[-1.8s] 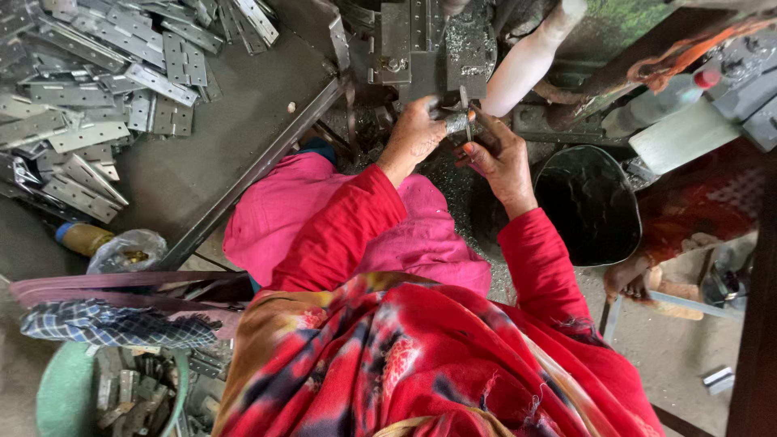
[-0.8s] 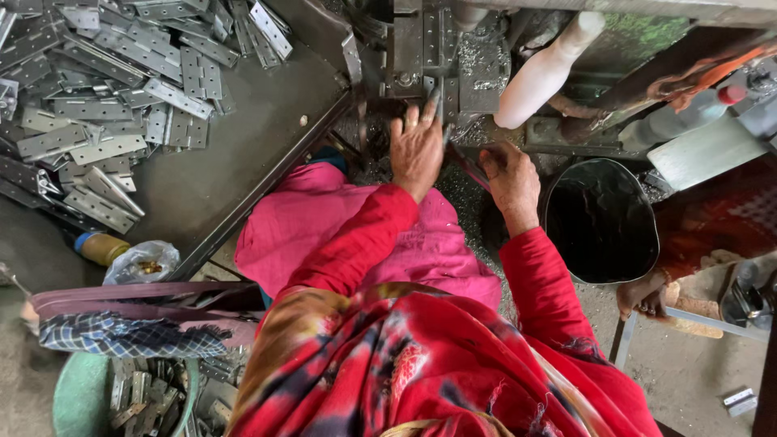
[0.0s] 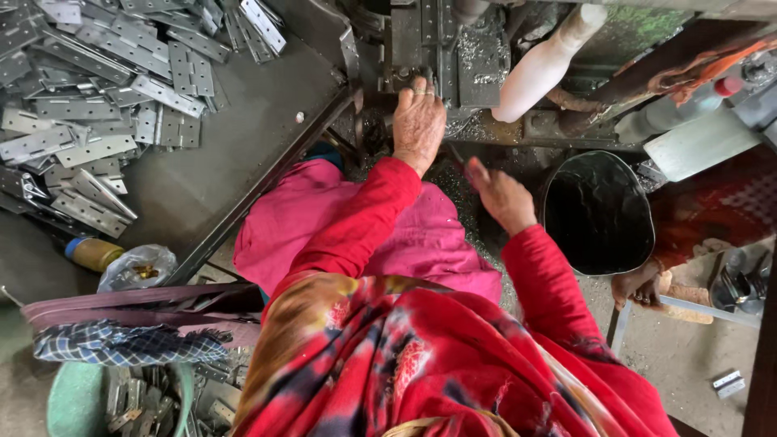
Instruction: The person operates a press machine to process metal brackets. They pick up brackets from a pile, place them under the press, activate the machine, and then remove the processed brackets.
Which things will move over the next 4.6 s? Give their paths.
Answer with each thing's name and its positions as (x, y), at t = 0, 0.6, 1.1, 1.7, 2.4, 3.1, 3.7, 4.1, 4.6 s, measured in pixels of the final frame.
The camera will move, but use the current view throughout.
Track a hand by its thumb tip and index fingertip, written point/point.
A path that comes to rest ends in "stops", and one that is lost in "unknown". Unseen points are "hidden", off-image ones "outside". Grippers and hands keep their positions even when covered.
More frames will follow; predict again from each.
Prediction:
press lever handle: (465, 168) (461, 172) (466, 190) (465, 187) (478, 165) (467, 157) (471, 191) (462, 173) (463, 184)
perforated steel hinge: (438, 75) (433, 48) (434, 39) (434, 36) (472, 77) (439, 89) (437, 60) (436, 80) (435, 57)
left hand: (435, 107)/(428, 101) (435, 90)/(428, 91) (437, 74)/(425, 65) (469, 84)/(425, 50) (473, 80)/(475, 65) (440, 114)/(432, 82) (439, 88)/(427, 76) (436, 115)/(430, 106) (437, 92)/(432, 89)
right hand: (474, 167)/(486, 186) (472, 180)/(476, 179) (461, 189)/(478, 202) (457, 196)/(477, 208) (486, 134)/(495, 138) (477, 146)/(495, 147) (463, 185)/(487, 184) (468, 181)/(477, 196) (464, 184)/(480, 198)

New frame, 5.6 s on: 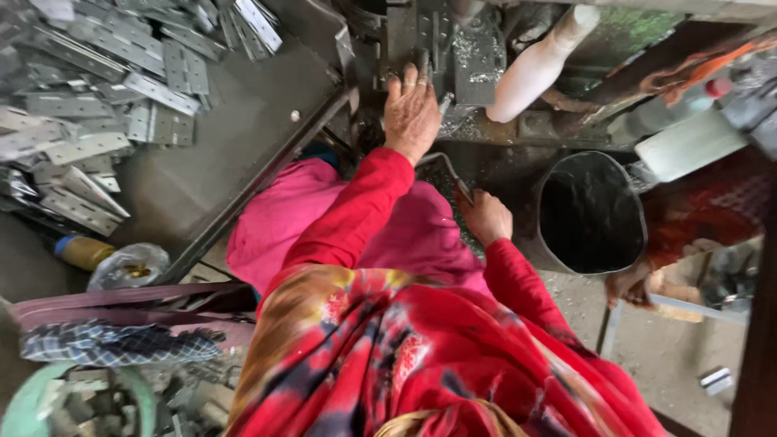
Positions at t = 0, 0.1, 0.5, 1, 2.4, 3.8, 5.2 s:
press lever handle: (463, 191) (465, 193) (461, 192) (461, 202) (444, 170) (479, 208) (472, 229)
perforated steel hinge: (259, 23) (259, 23) (259, 23) (259, 23) (273, 108) (307, 141) (535, 204)
left hand: (435, 110)/(425, 96) (441, 111)/(425, 95) (461, 102)/(428, 79) (463, 102)/(429, 76) (311, 113)/(307, 111) (293, 146)/(280, 124) (484, 184)/(483, 165)
right hand: (452, 198)/(469, 211) (458, 192)/(474, 205) (457, 202)/(473, 216) (457, 211)/(475, 219) (468, 153)/(477, 155) (471, 234)/(495, 217) (481, 204)/(492, 174)

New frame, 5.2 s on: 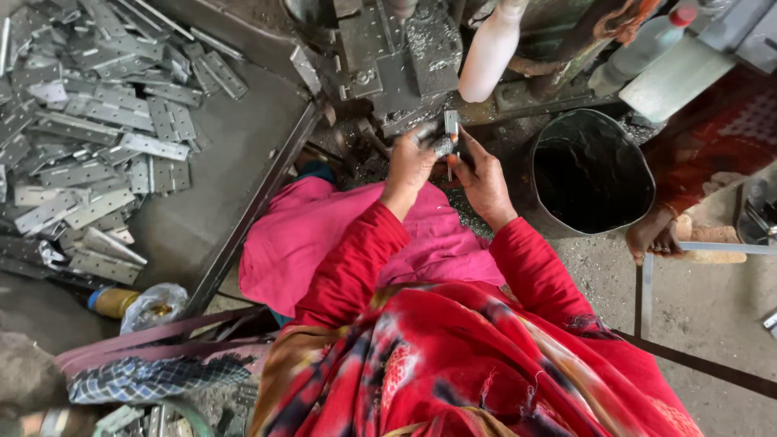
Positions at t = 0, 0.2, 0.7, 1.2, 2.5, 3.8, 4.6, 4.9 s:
press lever handle: (447, 182) (447, 182) (449, 164) (439, 158) (441, 153) (439, 154) stops
perforated steel hinge: (449, 136) (439, 144) (401, 87) (393, 79) (391, 67) (381, 36) (407, 97) (392, 60)
left hand: (451, 139)/(448, 121) (444, 141)/(434, 127) (402, 86)/(379, 49) (414, 95)/(385, 63) (395, 103)/(388, 101) (408, 68)/(376, 45) (392, 112)/(401, 95) (409, 77)/(395, 57)
right hand: (451, 159)/(457, 127) (452, 154)/(446, 132) (454, 173)/(470, 155) (445, 171)/(462, 164) (446, 164)/(466, 169) (446, 171)/(467, 175) (433, 167)/(456, 166) (435, 166)/(457, 165)

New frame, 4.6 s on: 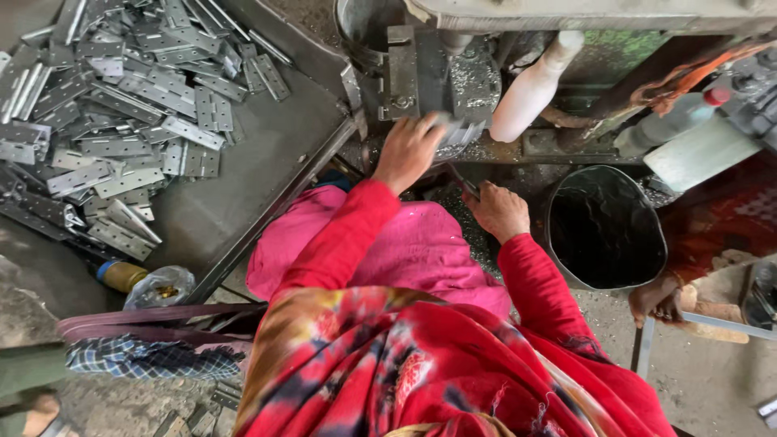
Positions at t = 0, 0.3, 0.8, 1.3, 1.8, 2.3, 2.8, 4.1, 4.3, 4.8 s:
press lever handle: (467, 187) (466, 187) (468, 182) (474, 180) (468, 191) (467, 204) (467, 207) (493, 150) stops
perforated steel hinge: (452, 126) (442, 90) (439, 95) (440, 96) (436, 85) (435, 71) (432, 58) hidden hidden hidden
perforated steel hinge: (272, 78) (272, 78) (272, 78) (272, 78) (272, 78) (272, 78) (272, 78) (291, 94) (280, 125) (389, 155)
left hand: (435, 138)/(447, 123) (456, 108)/(445, 88) (450, 115)/(433, 101) (437, 124)/(431, 115) (444, 115)/(435, 115) (438, 105)/(430, 97) (463, 101)/(427, 77) (298, 110)/(298, 114) (287, 136)/(285, 135) (397, 171)/(386, 166)
right hand: (464, 195)/(485, 198) (466, 195)/(485, 197) (465, 191)/(491, 194) (472, 193)/(493, 200) (470, 205)/(492, 211) (467, 212)/(488, 215) (467, 215)/(485, 219) (373, 236)/(344, 279) (355, 358)/(346, 300) (415, 203)/(421, 161)

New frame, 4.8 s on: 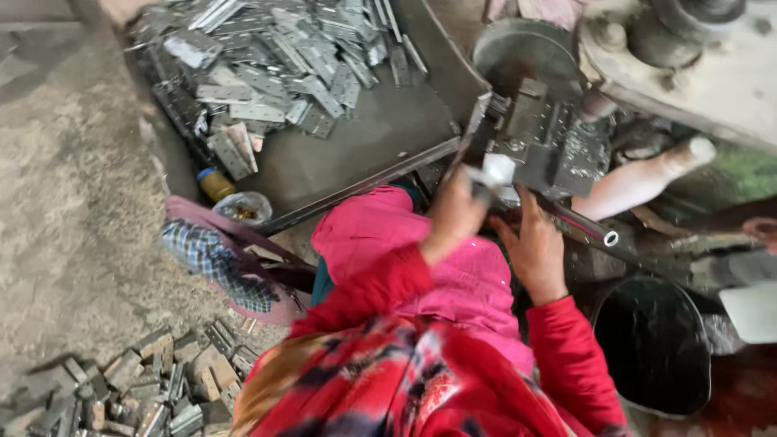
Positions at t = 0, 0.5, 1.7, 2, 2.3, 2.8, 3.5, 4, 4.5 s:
press lever handle: (578, 222) (578, 222) (532, 252) (549, 231) (535, 246) (537, 251) (534, 252) (559, 231) (555, 228)
perforated steel hinge: (495, 174) (520, 195) (556, 130) (562, 125) (564, 116) (563, 124) (570, 109) (556, 176) (554, 166)
left hand: (489, 192)/(482, 183) (500, 194)/(504, 182) (544, 168)/(533, 162) (543, 166)/(538, 162) (541, 157)/(538, 147) (560, 161)/(546, 125) (574, 162)/(551, 124) (532, 184)/(546, 179) (531, 192)/(529, 170)
right hand: (497, 224)/(520, 191) (530, 217)/(527, 195) (522, 259)/(533, 277) (541, 248)/(559, 266) (529, 254)/(540, 271) (526, 257)/(536, 271) (520, 259)/(530, 277) (590, 208)/(636, 200) (573, 214)/(583, 228)

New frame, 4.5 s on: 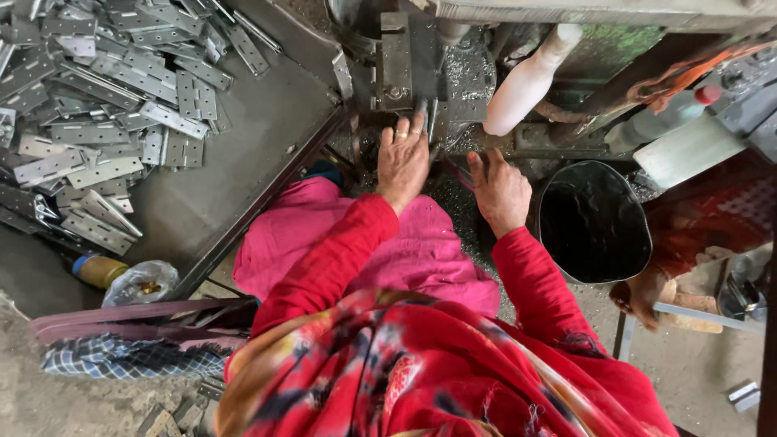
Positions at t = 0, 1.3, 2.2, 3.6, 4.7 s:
press lever handle: (463, 176) (458, 196) (457, 208) (465, 151) (456, 174)
perforated steel hinge: (431, 121) (427, 78) (415, 56) hidden hidden
perforated steel hinge: (249, 51) (249, 51) (249, 51) (317, 142) (418, 122)
left hand: (427, 147)/(416, 125) (430, 107)/(422, 100) (452, 96)/(410, 76) (317, 129)/(317, 118) (431, 143)/(413, 125)
right hand: (472, 155)/(488, 161) (457, 211)/(463, 211) (451, 212)/(469, 216) (371, 177)/(383, 134) (463, 182)/(476, 177)

